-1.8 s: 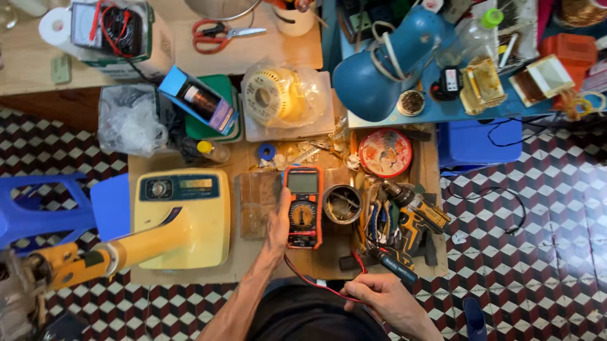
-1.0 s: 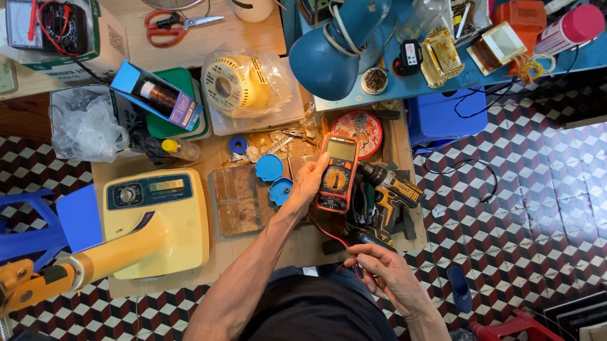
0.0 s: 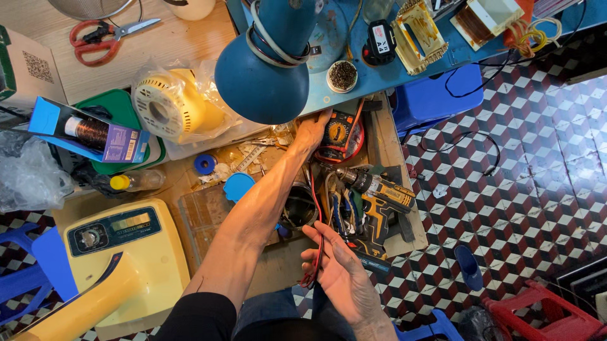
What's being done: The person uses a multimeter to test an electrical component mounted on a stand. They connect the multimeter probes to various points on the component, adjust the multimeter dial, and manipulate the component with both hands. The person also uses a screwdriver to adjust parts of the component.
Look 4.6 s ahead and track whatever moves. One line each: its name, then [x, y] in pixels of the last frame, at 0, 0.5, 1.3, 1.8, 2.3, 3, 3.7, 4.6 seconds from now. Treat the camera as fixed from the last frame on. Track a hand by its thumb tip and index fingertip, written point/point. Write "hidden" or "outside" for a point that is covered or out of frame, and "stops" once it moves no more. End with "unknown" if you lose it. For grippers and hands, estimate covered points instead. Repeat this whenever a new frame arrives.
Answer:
orange digital multimeter: [340, 127] [336, 139] [338, 121] [338, 120] [324, 120] stops
red test probe with lead: [314, 270] [312, 275] [274, 274] [276, 263] [287, 314] [316, 264] [281, 275] [262, 174]
black test probe with lead: [308, 278] [310, 285] hidden hidden [279, 317] [184, 331] [278, 283] [247, 128]
left hand: [334, 101]/[331, 105] [280, 191]/[291, 192] [284, 260]/[295, 263] [285, 249]/[294, 251] [248, 222]/[273, 211] [190, 312]/[205, 310] [248, 289]/[272, 275] [323, 301]/[320, 293]
right hand: [340, 245]/[316, 224] [334, 233]/[304, 221] [327, 133]/[342, 134] [329, 134]/[342, 133] [279, 301]/[275, 298] [322, 237]/[314, 250] [296, 240]/[287, 260] [238, 202]/[221, 186]

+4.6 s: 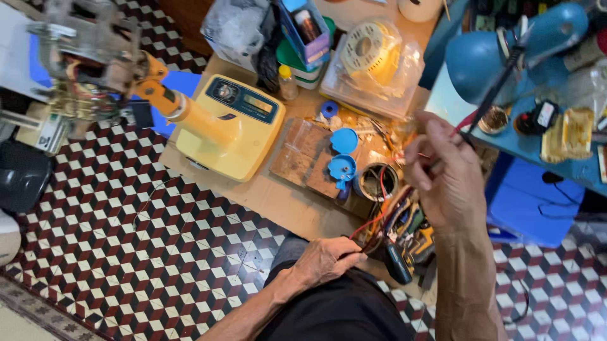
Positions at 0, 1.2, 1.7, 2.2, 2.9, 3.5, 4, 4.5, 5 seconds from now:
red test probe with lead: [465, 123] [116, 177] [153, 146] [151, 142] [138, 140] [149, 138] [145, 141] [144, 140] [136, 145]
black test probe with lead: [493, 90] [243, 133] [216, 134] [193, 104] [184, 101] [166, 96] [161, 95] [168, 93] [154, 113]
small black box capacitor: [140, 114] [140, 114] [140, 114] [149, 108] [139, 111] [132, 106] [127, 106] [130, 104] [135, 119]
left hand: [362, 261]/[359, 256] [107, 153]/[138, 144] [155, 133]/[164, 116] [153, 128]/[165, 118] [141, 127]/[153, 120] [154, 122]/[158, 110] [151, 122]/[153, 111] [151, 121]/[151, 109] [144, 140]/[141, 127]
right hand: [441, 125]/[418, 116] [246, 152]/[242, 125] [207, 124]/[212, 104] [172, 101]/[175, 105] [180, 98]/[175, 89] [156, 101]/[149, 81] [151, 97]/[144, 89] [164, 96]/[150, 79] [158, 120]/[151, 98]

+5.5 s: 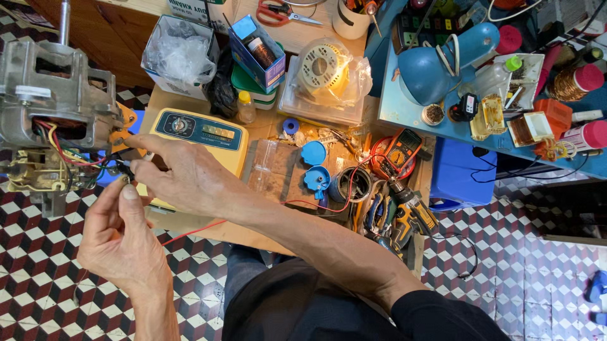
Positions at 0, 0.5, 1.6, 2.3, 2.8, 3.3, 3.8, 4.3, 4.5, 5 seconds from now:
right hand: [137, 165]/[130, 138] [136, 164]/[122, 145] [137, 169]/[122, 147] [138, 168]/[123, 147] [139, 169]/[122, 149] [132, 186]/[122, 152] [128, 188]/[119, 153] [129, 181]/[122, 155] stops

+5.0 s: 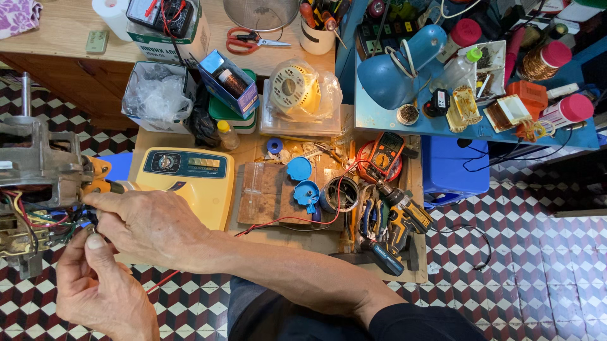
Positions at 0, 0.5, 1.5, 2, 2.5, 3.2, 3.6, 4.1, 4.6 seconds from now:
red test probe with lead: [91, 248] [90, 246] [88, 245] [89, 245] [89, 244] [86, 242] [85, 243] [173, 261] [287, 228]
black test probe with lead: [100, 210] [98, 208] [98, 207] [98, 207] [98, 207] [94, 205] [93, 205] [179, 202] [287, 206]
left hand: [96, 236]/[87, 230] [95, 236]/[88, 228] [93, 233]/[86, 226] [93, 235]/[89, 227] [93, 232]/[87, 227] [91, 234]/[88, 227] [88, 233]/[87, 228] [175, 242]/[164, 229] [297, 215]/[305, 215]
right hand: [99, 228]/[88, 198] [98, 223]/[88, 196] [99, 223]/[89, 197] [97, 225]/[88, 197] [97, 228]/[89, 197] [94, 225]/[86, 194] [94, 227]/[88, 197] [173, 206]/[171, 181] [372, 191]/[373, 190]

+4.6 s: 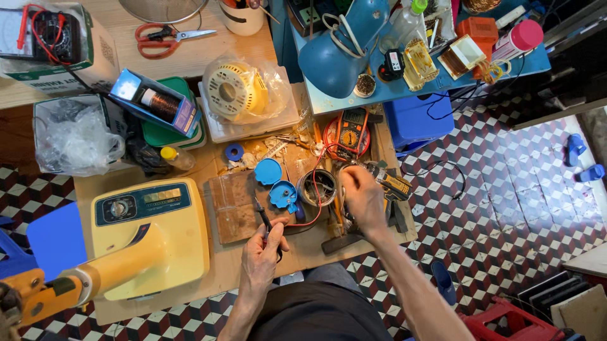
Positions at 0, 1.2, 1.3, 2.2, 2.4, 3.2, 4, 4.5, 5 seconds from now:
red test probe with lead: [272, 242] [295, 184] [296, 185] [296, 185] [296, 185] [298, 224] [272, 233] [276, 229] [281, 217]
black test probe with lead: [265, 219] [297, 177] [298, 177] [298, 177] [297, 176] [304, 213] [295, 224] [306, 226] [308, 216]
left hand: [278, 226]/[286, 221] [307, 181]/[304, 181] [307, 180]/[306, 181] [309, 181]/[309, 183] [309, 182]/[306, 182] [309, 205]/[313, 192] [280, 212]/[287, 202] [283, 214]/[291, 213] [286, 208]/[291, 205]
right hand: [346, 175]/[346, 172] [363, 157]/[359, 156] [364, 158]/[361, 157] [354, 155]/[359, 157] [353, 152]/[358, 156] [343, 175]/[331, 170] [297, 219]/[292, 201] [298, 227]/[295, 207] [302, 220]/[297, 200]

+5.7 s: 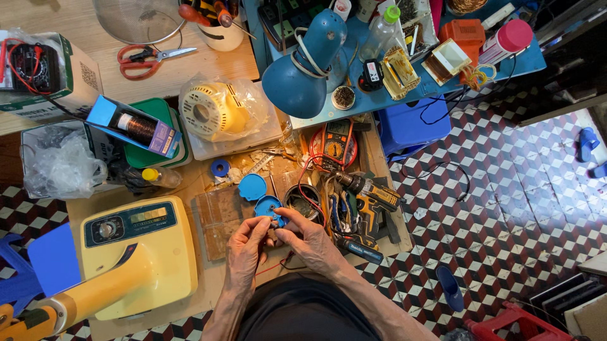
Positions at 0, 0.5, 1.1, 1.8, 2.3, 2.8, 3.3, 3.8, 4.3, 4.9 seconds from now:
red test probe with lead: [258, 234] [249, 242] [248, 248] outside outside outside outside outside outside outside
black test probe with lead: [285, 230] [279, 240] [278, 248] [129, 285] [53, 303] [85, 324] [30, 296] [7, 306] [16, 294] [8, 283]
left hand: [264, 223]/[270, 221] [251, 225]/[258, 224] [250, 231]/[257, 230] [73, 339]/[83, 316] outside/[36, 338] [11, 326]/[15, 310] outside outside outside outside
right hand: [280, 233]/[276, 211] [290, 222]/[287, 213] [295, 226]/[285, 235] [129, 292]/[105, 279] [46, 311]/[23, 290] [103, 307]/[58, 319] [15, 315]/outside outside outside outside

